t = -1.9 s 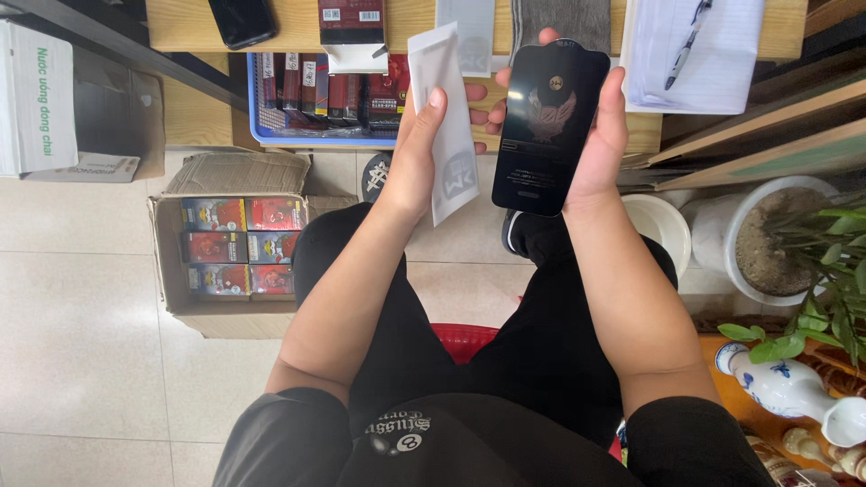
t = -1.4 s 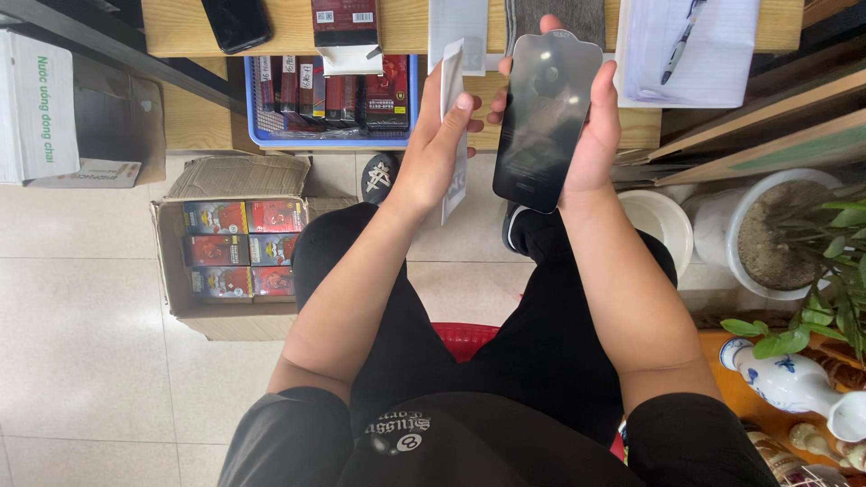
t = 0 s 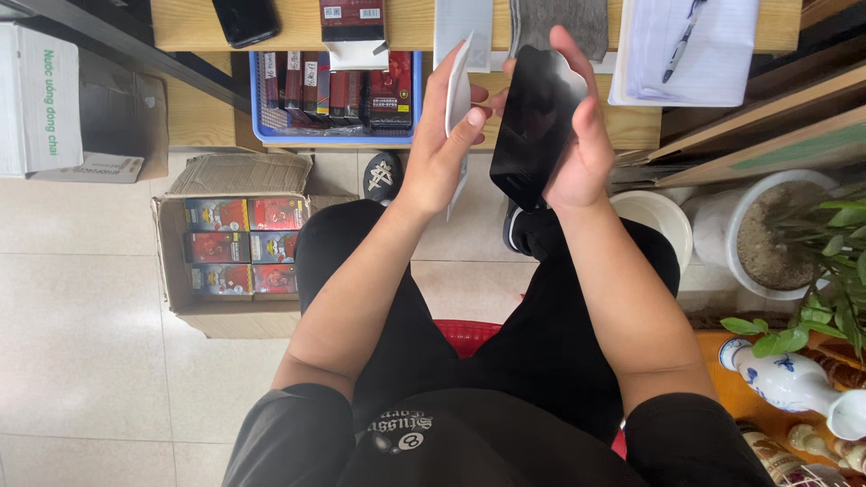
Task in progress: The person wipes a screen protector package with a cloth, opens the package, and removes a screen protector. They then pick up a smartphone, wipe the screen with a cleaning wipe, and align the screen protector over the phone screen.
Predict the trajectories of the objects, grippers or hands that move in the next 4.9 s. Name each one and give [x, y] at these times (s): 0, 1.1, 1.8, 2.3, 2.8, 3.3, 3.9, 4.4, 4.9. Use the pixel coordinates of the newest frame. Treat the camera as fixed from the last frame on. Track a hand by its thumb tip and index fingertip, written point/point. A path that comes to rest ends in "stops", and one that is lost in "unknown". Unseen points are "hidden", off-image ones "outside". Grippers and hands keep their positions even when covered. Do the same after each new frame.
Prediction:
black screen protector with wing logo: [536, 127] [563, 142] [561, 118] [548, 113] [495, 114] [477, 124] [470, 133] [473, 141] [465, 113]
white paper sleeve: [459, 115] [461, 118] [463, 106] [476, 105] [464, 113] [426, 145] [424, 151] [424, 158] [421, 146]
left hand: [479, 116]/[467, 55] [488, 131]/[461, 84] [496, 108]/[466, 58] [505, 134]/[487, 60] [487, 130]/[496, 81] [425, 112]/[484, 117] [421, 117]/[506, 126] [417, 113]/[507, 117] [413, 105]/[511, 101]
right hand: [588, 107]/[557, 39] [637, 106]/[563, 46] [638, 62]/[565, 32] [614, 77]/[561, 29] [547, 106]/[535, 34] [555, 93]/[509, 86] [511, 144]/[483, 122] [518, 160]/[500, 165] [513, 106]/[500, 100]

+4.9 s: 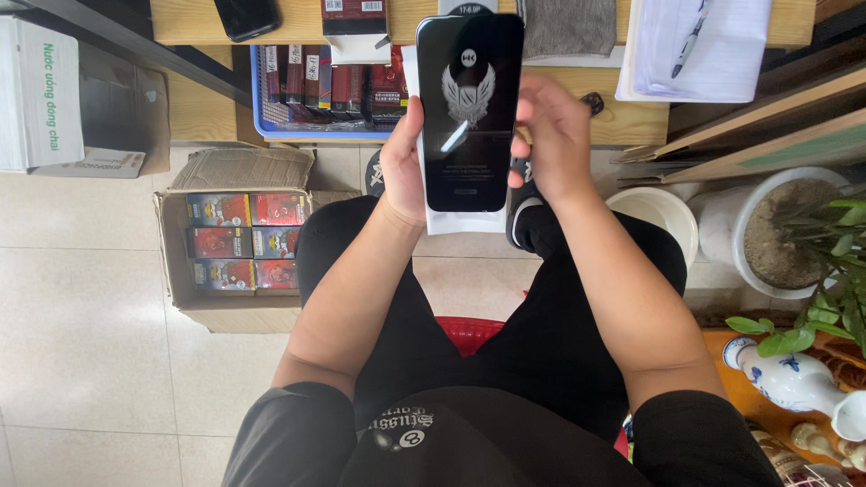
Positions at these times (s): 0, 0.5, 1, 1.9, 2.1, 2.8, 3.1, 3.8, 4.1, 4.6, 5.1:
black screen protector with wing logo: [468, 112] [457, 93] [494, 149] [502, 138] [505, 136] [410, 88] [402, 87] [484, 90] [514, 122] [555, 135] [559, 134]
white paper sleeve: [424, 146] [418, 131] [469, 118] [446, 153] [450, 153] [393, 133] [376, 141] [469, 103] [499, 116] [493, 119] [491, 137]
left hand: [415, 105]/[515, 101] [406, 76]/[495, 87] [471, 126]/[507, 115] [459, 117]/[511, 124] [464, 109]/[491, 102] [370, 64]/[397, 51] [345, 61]/[408, 21] [482, 120]/[492, 64] [503, 135]/[518, 82] [489, 124]/[475, 143] [494, 137]/[473, 151]
right hand: [517, 105]/[504, 99] [443, 245]/[401, 191] [520, 179]/[491, 95] [562, 135]/[576, 36] [558, 131]/[574, 35] [487, 199]/[457, 122] [492, 198]/[455, 123] [516, 118]/[546, 59] [528, 103]/[560, 43] [601, 92]/[588, 28] [604, 72]/[589, 16]

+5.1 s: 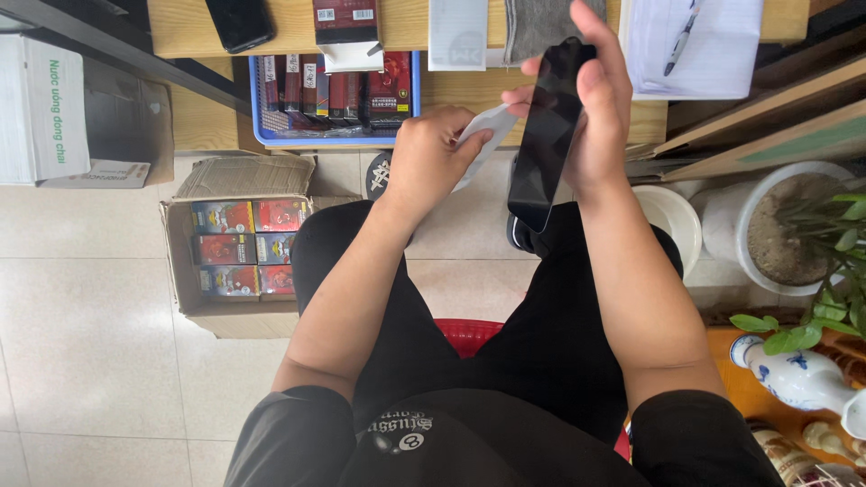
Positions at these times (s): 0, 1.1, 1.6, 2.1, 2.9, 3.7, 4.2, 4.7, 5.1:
black screen protector with wing logo: [548, 134] [585, 79] [581, 76] [555, 91] hidden hidden hidden hidden hidden
white paper sleeve: [483, 138] [483, 176] [469, 168] [480, 142] [460, 162] [461, 142] [409, 125] [480, 159] [478, 73]
left hand: [486, 138]/[465, 153] [482, 123]/[483, 121] [492, 131]/[494, 124] [495, 140]/[497, 136] [469, 106]/[473, 113] [468, 109]/[466, 99] [359, 57]/[354, 110] [471, 102]/[473, 122] [473, 106]/[468, 89]
right hand: [588, 71]/[575, 15] [696, 39]/[650, 39] [681, 39]/[644, 36] [604, 55]/[625, 38] [481, 139]/[480, 89] [480, 138]/[484, 88] [425, 216]/[420, 220] [499, 101]/[497, 122] [522, 64]/[511, 74]

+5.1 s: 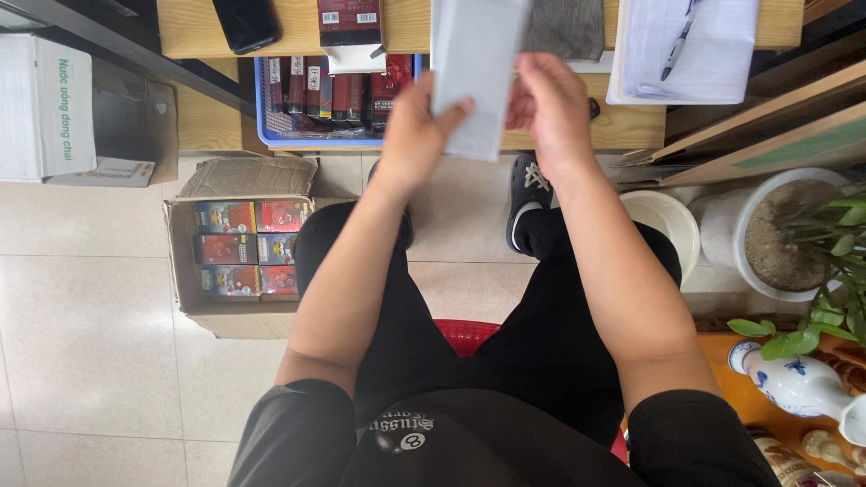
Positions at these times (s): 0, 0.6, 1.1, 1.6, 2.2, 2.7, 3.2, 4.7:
white paper sleeve: [478, 74] [353, 9] outside stops
white paper sleeve: [458, 26] [458, 26] [458, 26] [458, 26] [458, 26] [458, 26] [458, 26] [485, 29]
black smartphone: [246, 23] [246, 23] [246, 23] [246, 23] [246, 23] [246, 23] [246, 23] outside
left hand: [474, 107]/[468, 91] [335, 19]/[331, 0] [390, 38]/[337, 13] [386, 42]/[343, 3] [383, 26]/outside [452, 62]/[461, 59] [446, 69]/[431, 73] [293, 29]/outside
right hand: [522, 67]/[511, 76] [453, 151]/[452, 135] [453, 165]/[453, 144] [451, 167]/[451, 146] [458, 159]/[457, 137] [483, 132]/[482, 106] [500, 72]/[509, 95] [491, 79]/[492, 98]

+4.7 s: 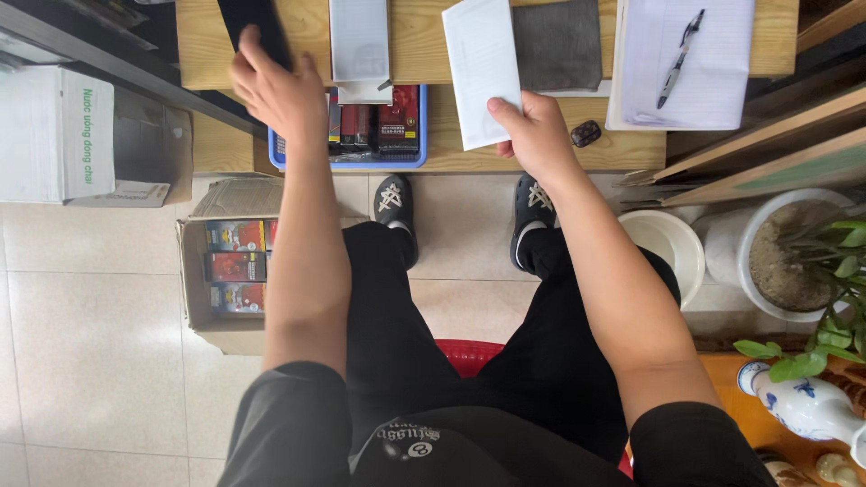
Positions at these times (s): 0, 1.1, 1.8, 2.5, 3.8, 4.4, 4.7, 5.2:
white paper sleeve: [483, 72] [486, 66] [492, 60] [486, 69] [485, 61] [500, 58] [452, 105] [450, 101]
black smartphone: [254, 27] [261, 32] [259, 25] [257, 20] outside stops
left hand: [304, 62]/[250, 30] [303, 69]/[230, 43] [303, 70]/[255, 5] [299, 63]/[212, 9] [296, 38]/[207, 5] [414, 97]/[396, 128] [403, 64]/[498, 67] [398, 79]/[495, 90]
right hand: [492, 109]/[493, 126] [496, 101]/[491, 119] [503, 100]/[500, 122] [498, 105]/[496, 127] [496, 100]/[494, 121] [501, 115]/[490, 121] [469, 170]/[467, 183] [477, 170]/[473, 175]

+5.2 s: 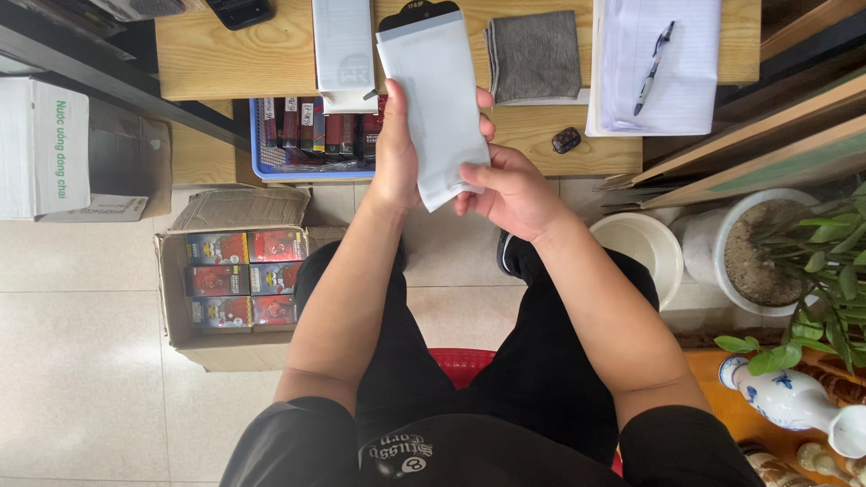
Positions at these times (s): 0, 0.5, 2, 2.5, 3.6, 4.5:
white paper sleeve: [436, 110] [462, 149] [526, 222] [537, 243] [533, 266] [507, 263]
black screen protector with wing logo: [418, 15] [466, 47] [563, 121] [595, 121] [590, 123] [533, 171]
left hand: [387, 89]/[481, 99] [412, 115]/[504, 120] [501, 181]/[571, 199] [519, 197]/[589, 223] [536, 246]/[584, 234] [491, 170]/[573, 202]
right hand: [464, 177]/[461, 182] [545, 109]/[506, 105] [585, 104]/[594, 110] [678, 61]/[604, 39] [665, 52]/[599, 49] [593, 83]/[536, 95]

